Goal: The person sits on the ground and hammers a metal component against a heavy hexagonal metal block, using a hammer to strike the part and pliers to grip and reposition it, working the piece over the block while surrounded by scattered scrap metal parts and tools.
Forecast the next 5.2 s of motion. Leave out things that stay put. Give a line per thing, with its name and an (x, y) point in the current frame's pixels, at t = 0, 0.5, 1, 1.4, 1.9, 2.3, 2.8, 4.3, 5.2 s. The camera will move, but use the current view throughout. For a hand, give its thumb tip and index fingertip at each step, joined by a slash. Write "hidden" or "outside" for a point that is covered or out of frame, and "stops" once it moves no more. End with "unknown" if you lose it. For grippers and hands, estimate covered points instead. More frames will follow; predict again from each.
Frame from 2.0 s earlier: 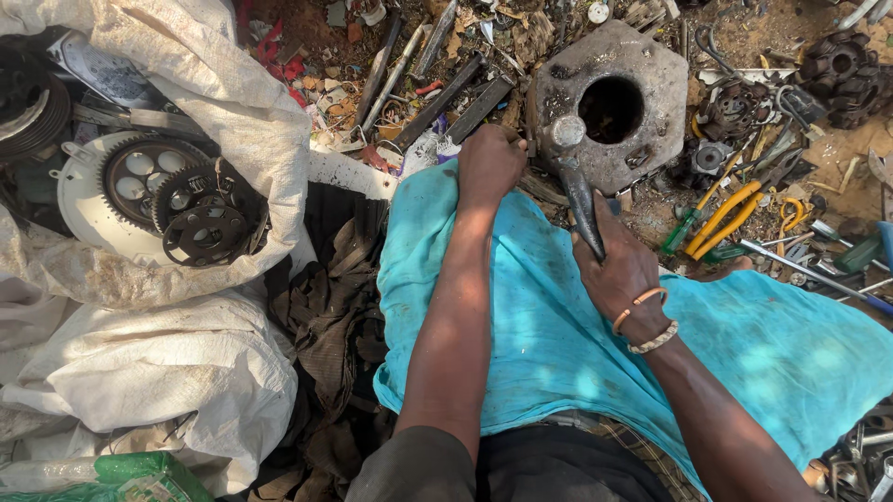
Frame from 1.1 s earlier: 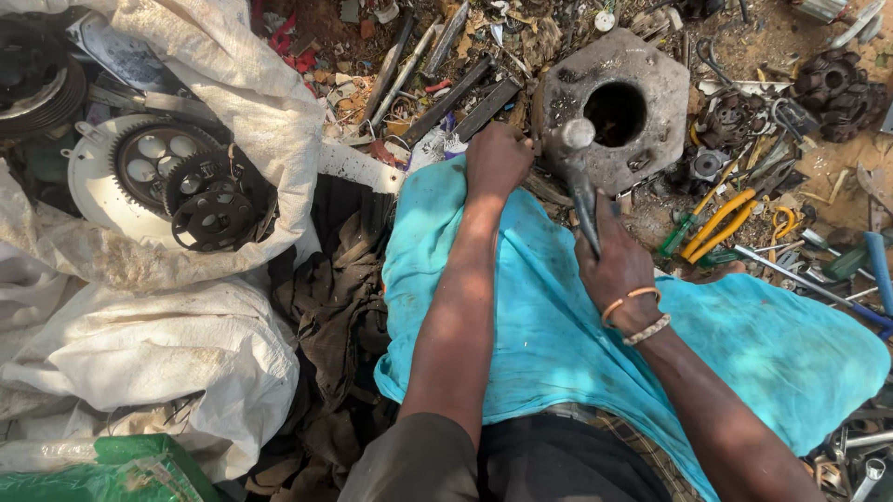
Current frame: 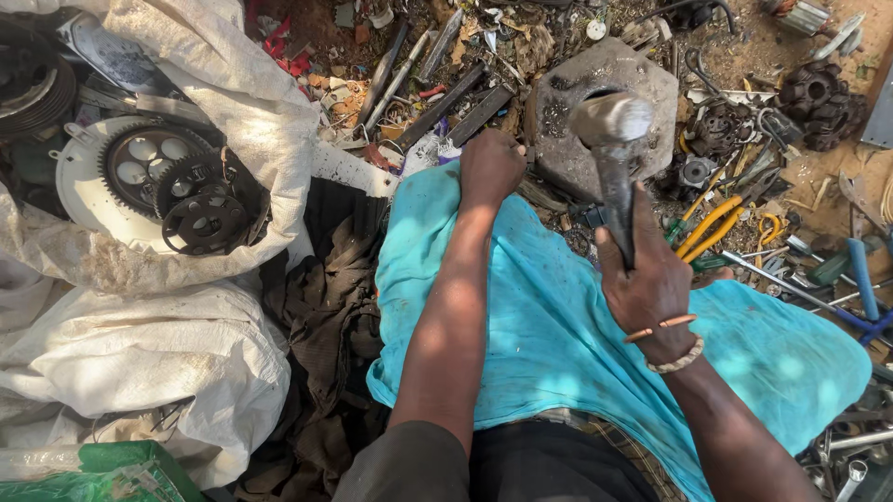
steel hammer: (614, 167) (636, 161) (653, 169) (634, 267) (664, 323) stops
yellow-handled pliers: (726, 213) (726, 213) (726, 213) (726, 213) (726, 213) (713, 208) (678, 208) (652, 209) (650, 231)
small metal bracket with holes: hidden hidden hidden hidden (512, 127) (585, 132) (599, 127) (597, 135) (605, 191)
left hand: (525, 147)/(516, 152) (525, 150)/(515, 154) (524, 146)/(513, 153) (521, 148)/(516, 151) (511, 135)/(518, 124) (565, 152)/(573, 138) (606, 164)/(601, 134) (602, 162)/(596, 141) (600, 206)/(627, 167)
right hand: (603, 239)/(645, 191) (616, 234)/(664, 185) (620, 235)/(669, 189) (618, 285)/(632, 250) (678, 250)/(700, 237) (688, 203)/(732, 212) (657, 206)/(646, 191) (623, 222)/(630, 191) (616, 241)/(625, 225)

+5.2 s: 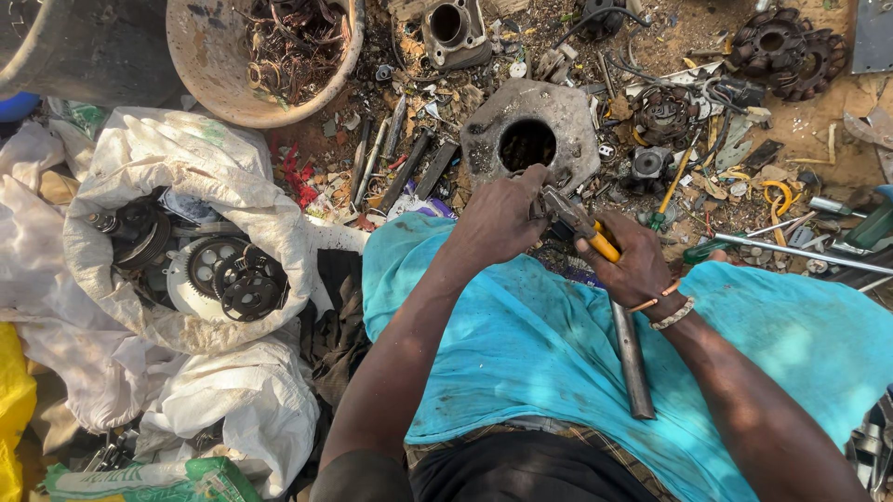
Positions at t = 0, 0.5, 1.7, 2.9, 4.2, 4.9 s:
yellow-handled pliers: (592, 231) (592, 223) (591, 234) (601, 229) (603, 222) (608, 212)
small metal bracket with holes: (537, 205) hidden (549, 203) (546, 201) (558, 189) (565, 168)
left hand: (539, 219)/(548, 178) (542, 208)/(532, 144) (549, 215)/(533, 170) (553, 217)/(553, 171) (571, 194)/(566, 173) (558, 166)/(572, 175)
right hand: (578, 247)/(591, 229) (583, 240)/(587, 223) (582, 242)/(600, 224) (587, 238)/(595, 221) (591, 226)/(594, 207) (595, 220)/(597, 210)

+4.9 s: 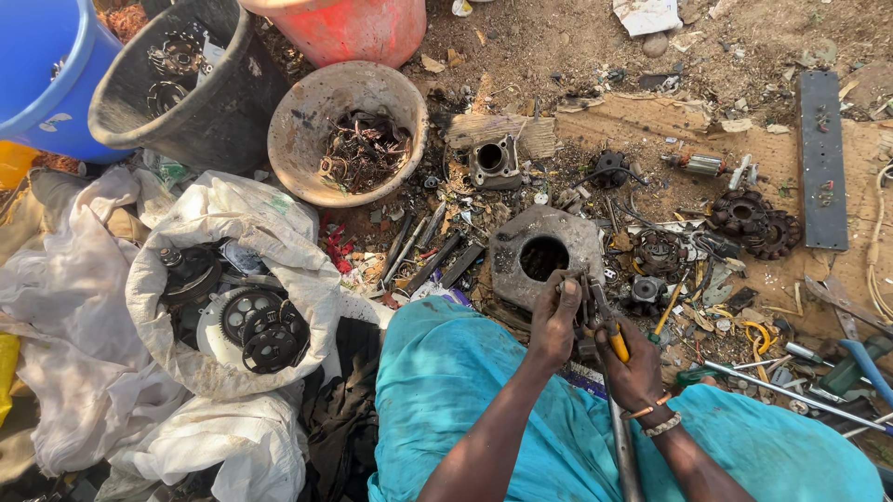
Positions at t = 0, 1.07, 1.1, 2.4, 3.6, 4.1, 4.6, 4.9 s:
yellow-handled pliers: (611, 328) (610, 330) (611, 330) (614, 328) (592, 338) (590, 336) (584, 356) (543, 421)
small metal bracket with holes: (578, 283) hidden hidden (586, 303) (546, 306) (548, 302) (531, 335) (480, 440)
left hand: (573, 280)/(582, 290) (578, 276)/(583, 291) (580, 276)/(584, 293) (573, 277)/(578, 285) (533, 295)/(542, 293) (538, 277)/(542, 297) (527, 315)/(530, 333) (505, 415)/(488, 436)
right hand: (598, 334)/(600, 325) (597, 335)/(608, 322) (598, 335)/(608, 322) (604, 327)/(611, 325) (591, 346)/(602, 323) (591, 347)/(604, 324) (599, 367)/(601, 332) (568, 419)/(554, 385)

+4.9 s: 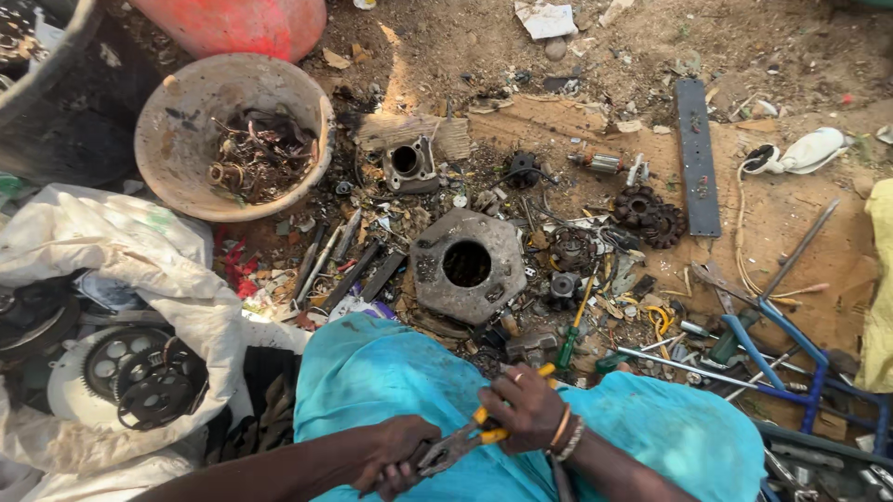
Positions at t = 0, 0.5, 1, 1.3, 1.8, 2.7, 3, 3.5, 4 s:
yellow-handled pliers: (477, 430) (534, 348) (518, 354) (519, 352) (528, 343) (539, 351) (511, 389) (513, 386) (523, 376)
small metal bracket with holes: (416, 460) (502, 317) (503, 307) (504, 301) (506, 292) (477, 348) (487, 329) hidden hidden
left hand: (439, 428)/(424, 455) (491, 273)/(496, 307) (489, 282)/(497, 288) (495, 288)/(498, 288) (487, 274)/(505, 294) (473, 312)/(484, 346) (466, 293)/(480, 319) (473, 306)/(480, 316) (487, 297)/(493, 319)
right hand: (501, 422)/(485, 391) (526, 355)/(533, 321) (511, 366)/(510, 339) (505, 364)/(502, 344) (525, 349)/(527, 332) (536, 352)/(541, 315) (503, 396)/(504, 391) (503, 395)/(506, 376) (524, 383)/(528, 347)

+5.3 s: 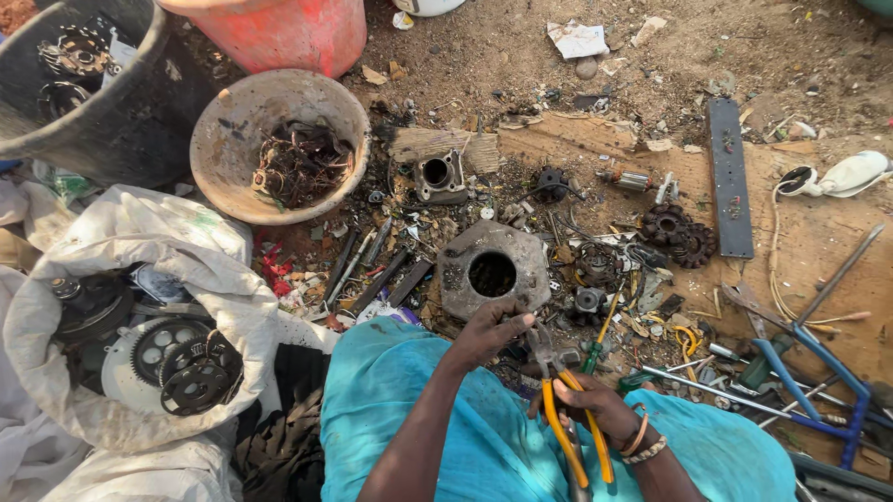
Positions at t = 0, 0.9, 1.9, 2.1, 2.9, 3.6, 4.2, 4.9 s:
yellow-handled pliers: (557, 390) (641, 345) (634, 328) stops
small metal bracket with holes: (522, 310) (190, 320) (534, 321) (543, 328) (532, 317) (553, 341) (531, 317) (488, 310)
left hand: (532, 321)/(533, 328) (168, 307)/(186, 308) (521, 296)/(540, 297) (542, 297)/(555, 300) (532, 299)/(530, 305) (559, 355)/(552, 320) (530, 326)/(535, 298) (485, 310)/(508, 307)
right hand: (555, 384)/(538, 400) (624, 309)/(632, 330) (538, 353)/(561, 298) (544, 346)/(562, 298) (593, 306)/(575, 302) (564, 319)/(537, 325) (578, 320)/(549, 321) (578, 327)/(564, 317)

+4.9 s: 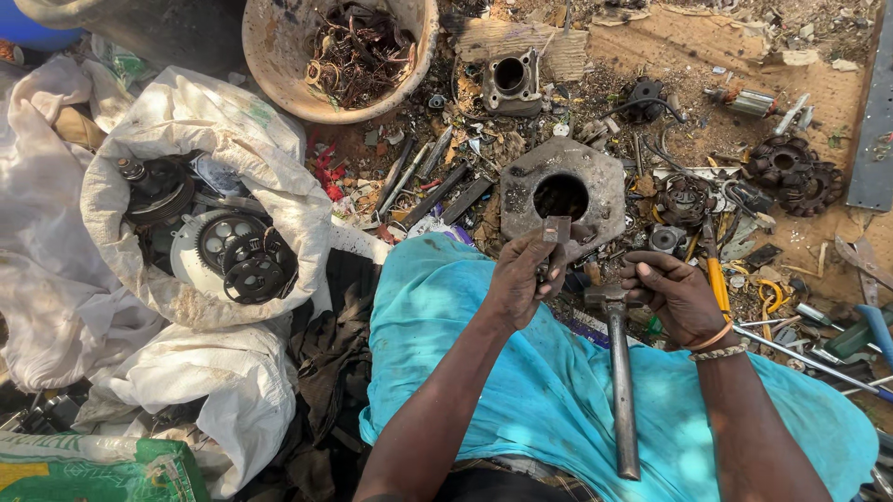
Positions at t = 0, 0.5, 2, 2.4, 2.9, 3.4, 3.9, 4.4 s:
small metal bracket with holes: (554, 237) (583, 277) (278, 232) (535, 227) (621, 253) (642, 253) (643, 253) (606, 273)
small square metal piece: hidden hidden hidden hidden hidden (587, 232) (584, 287) (579, 328)
left hand: (551, 236)/(576, 236) (580, 279)/(570, 276) (249, 215)/(279, 203) (525, 203)/(540, 196) (616, 237)/(625, 222) (560, 216)/(592, 221) (625, 289)/(605, 280) (608, 330)/(599, 326)
right hand: (645, 267)/(630, 254) (649, 267)/(652, 254) (638, 263)/(642, 254) (632, 265)/(619, 258) (634, 262)/(614, 246) (658, 260)/(625, 241) (660, 262)/(633, 234) (613, 272)/(610, 266)

